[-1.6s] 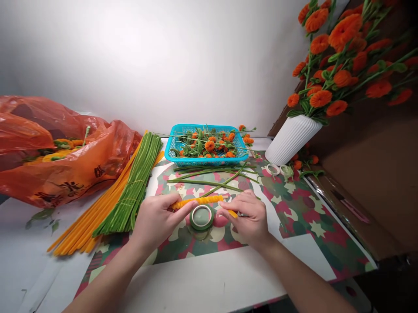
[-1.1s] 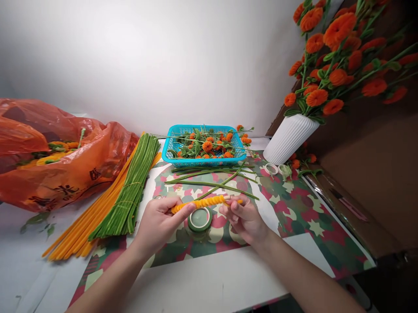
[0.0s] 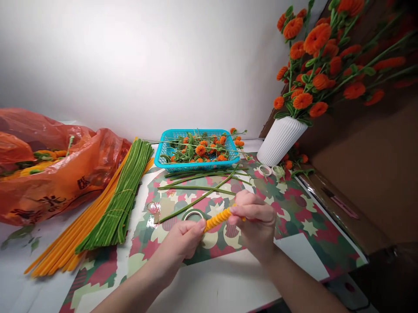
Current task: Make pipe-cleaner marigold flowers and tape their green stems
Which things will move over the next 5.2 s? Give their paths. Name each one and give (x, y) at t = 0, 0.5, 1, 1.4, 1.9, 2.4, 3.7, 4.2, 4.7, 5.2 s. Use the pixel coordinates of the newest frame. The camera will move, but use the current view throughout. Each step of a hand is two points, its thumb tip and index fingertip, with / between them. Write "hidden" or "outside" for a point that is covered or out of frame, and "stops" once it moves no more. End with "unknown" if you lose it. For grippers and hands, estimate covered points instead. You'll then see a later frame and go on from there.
coiled orange pipe cleaner: (216, 220) (210, 214) (203, 212) (202, 214) (195, 213) (192, 222) (191, 242) (197, 253) (197, 254) (195, 232)
thin wooden stick: (214, 222) (208, 215) (203, 212) (202, 214) (195, 213) (198, 221) (198, 244) (202, 256) (200, 257) (199, 239)
left hand: (206, 219)/(187, 242) (202, 215)/(184, 239) (196, 214)/(178, 238) (195, 215)/(176, 239) (186, 219)/(166, 234) (193, 221)/(170, 239) (189, 244)/(163, 247) (195, 257)/(169, 255) (197, 257)/(175, 252) (178, 220)/(175, 185)
right hand: (230, 216)/(228, 213) (238, 203)/(235, 203) (226, 201)/(228, 195) (224, 207)/(222, 205) (219, 211)/(217, 204) (209, 223)/(207, 220) (216, 238)/(213, 227) (218, 268)/(204, 250) (212, 278)/(204, 249) (211, 266)/(206, 238)

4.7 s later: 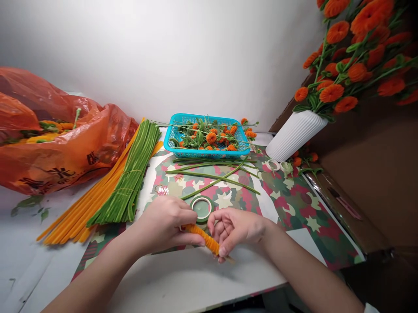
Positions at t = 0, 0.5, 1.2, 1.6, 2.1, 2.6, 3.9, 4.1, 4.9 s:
coiled orange pipe cleaner: (205, 237) (204, 217) (204, 214) (206, 212) (204, 217) (201, 212) (199, 205) (200, 203) (203, 202)
thin wooden stick: (208, 241) (208, 224) (205, 217) (204, 208) (204, 216) (201, 211) (201, 208) (202, 206) (205, 207)
left hand: (206, 241)/(183, 234) (191, 204)/(188, 169) (201, 195)/(199, 205) (206, 196)/(204, 208) (200, 199)/(201, 199) (204, 196)/(193, 207) (205, 197)/(201, 194) (204, 195)/(205, 190) (207, 206)/(211, 209)
right hand: (222, 261)/(212, 234) (221, 250)/(213, 224) (213, 240)/(211, 217) (209, 230)/(212, 210) (211, 236)/(201, 234) (204, 229)/(205, 237) (205, 222)/(208, 234) (208, 220)/(207, 227) (214, 219)/(206, 224)

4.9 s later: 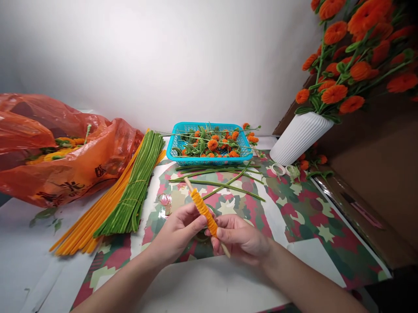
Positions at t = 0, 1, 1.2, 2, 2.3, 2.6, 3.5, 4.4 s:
coiled orange pipe cleaner: (204, 212) (206, 219) (205, 214) (188, 206) (182, 204) (170, 195) (177, 188) (163, 188)
thin wooden stick: (207, 217) (207, 223) (207, 216) (186, 205) (184, 205) (196, 203) (188, 191) (184, 196)
green pipe cleaner stem: (217, 184) (217, 184) (217, 184) (217, 184) (217, 184) (217, 184) (217, 184) (245, 194)
left hand: (209, 216)/(213, 219) (210, 222)/(215, 222) (209, 217)/(208, 226) (215, 224)/(210, 211) (207, 216)/(197, 199) (191, 202)/(179, 184) (188, 187)/(189, 200) (183, 188)/(183, 189)
right hand: (216, 230)/(208, 235) (213, 245)/(204, 251) (208, 237)/(207, 246) (213, 215)/(215, 236) (215, 216)/(220, 235) (222, 210)/(231, 226) (207, 189)/(208, 189) (220, 182)/(217, 186)

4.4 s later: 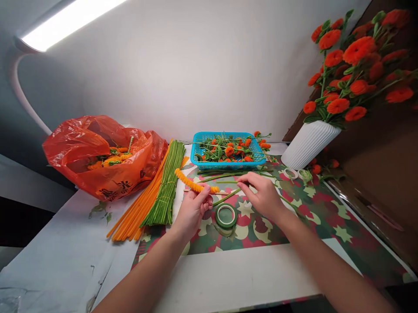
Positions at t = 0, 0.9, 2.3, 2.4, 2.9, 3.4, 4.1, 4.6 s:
coiled orange pipe cleaner: (195, 186) (196, 197) (207, 191) (206, 192) (204, 192) (199, 192) (202, 192) (203, 192)
green pipe cleaner stem: (263, 193) (267, 205) (265, 231) (265, 231) (224, 225) (223, 220) (230, 269) (240, 265)
left hand: (212, 186)/(209, 188) (219, 195)/(215, 191) (202, 182)/(209, 191) (200, 182)/(207, 190) (204, 180)/(208, 191) (196, 181)/(202, 189) stops
right hand: (240, 181)/(238, 185) (238, 196)/(236, 201) (223, 212)/(222, 218) (223, 213)/(223, 220) (219, 220)/(224, 231) (222, 221)/(225, 234) (212, 229)/(217, 245) (214, 223)/(217, 238)

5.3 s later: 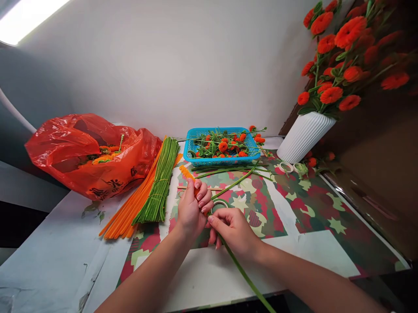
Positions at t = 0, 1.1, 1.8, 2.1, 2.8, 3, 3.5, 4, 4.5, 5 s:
green pipe cleaner stem: (229, 250) (239, 251) (231, 248) (235, 249) (221, 237) (222, 236) (213, 223) (208, 221) (206, 220) (219, 190)
left hand: (192, 176)/(198, 189) (188, 176)/(194, 187) (184, 175)/(191, 186) (188, 177)/(194, 188) (182, 175)/(189, 186) (186, 177)/(192, 187) (183, 176)/(189, 186) (182, 175)/(189, 187) (180, 175)/(187, 186) (182, 176)/(190, 182)
right hand: (206, 217)/(212, 233) (205, 218)/(209, 231) (206, 221)/(208, 233) (207, 220)/(208, 231) (208, 223)/(209, 233) (209, 220)/(209, 230) (209, 222)/(210, 232) (207, 224)/(211, 233) (207, 227)/(211, 237) (229, 196)/(226, 188)

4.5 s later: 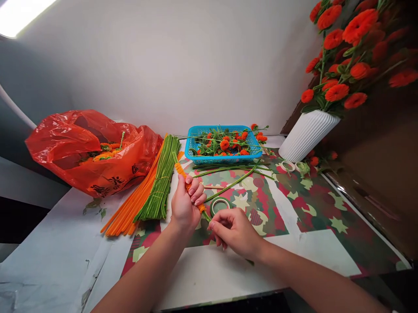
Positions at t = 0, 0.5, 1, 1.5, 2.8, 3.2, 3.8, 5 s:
coiled orange pipe cleaner: (190, 188) (192, 183) (221, 202) (212, 194) (210, 190) stops
green pipe cleaner stem: (208, 218) (221, 188) (240, 191) (233, 186) (228, 193) (226, 193) (228, 191) (226, 194)
left hand: (181, 173)/(188, 184) (184, 174)/(192, 180) (223, 200)/(224, 200) (221, 187)/(218, 181) (225, 189)/(222, 189) (221, 185)/(218, 185) (220, 187)/(217, 187) (218, 184)/(217, 189)
right hand: (208, 225)/(213, 235) (231, 194)/(228, 186) (243, 181)/(239, 180) (234, 186)/(230, 184) (245, 178)/(241, 169) (239, 188)/(233, 185) (236, 191)/(229, 194) (232, 194)/(230, 192)

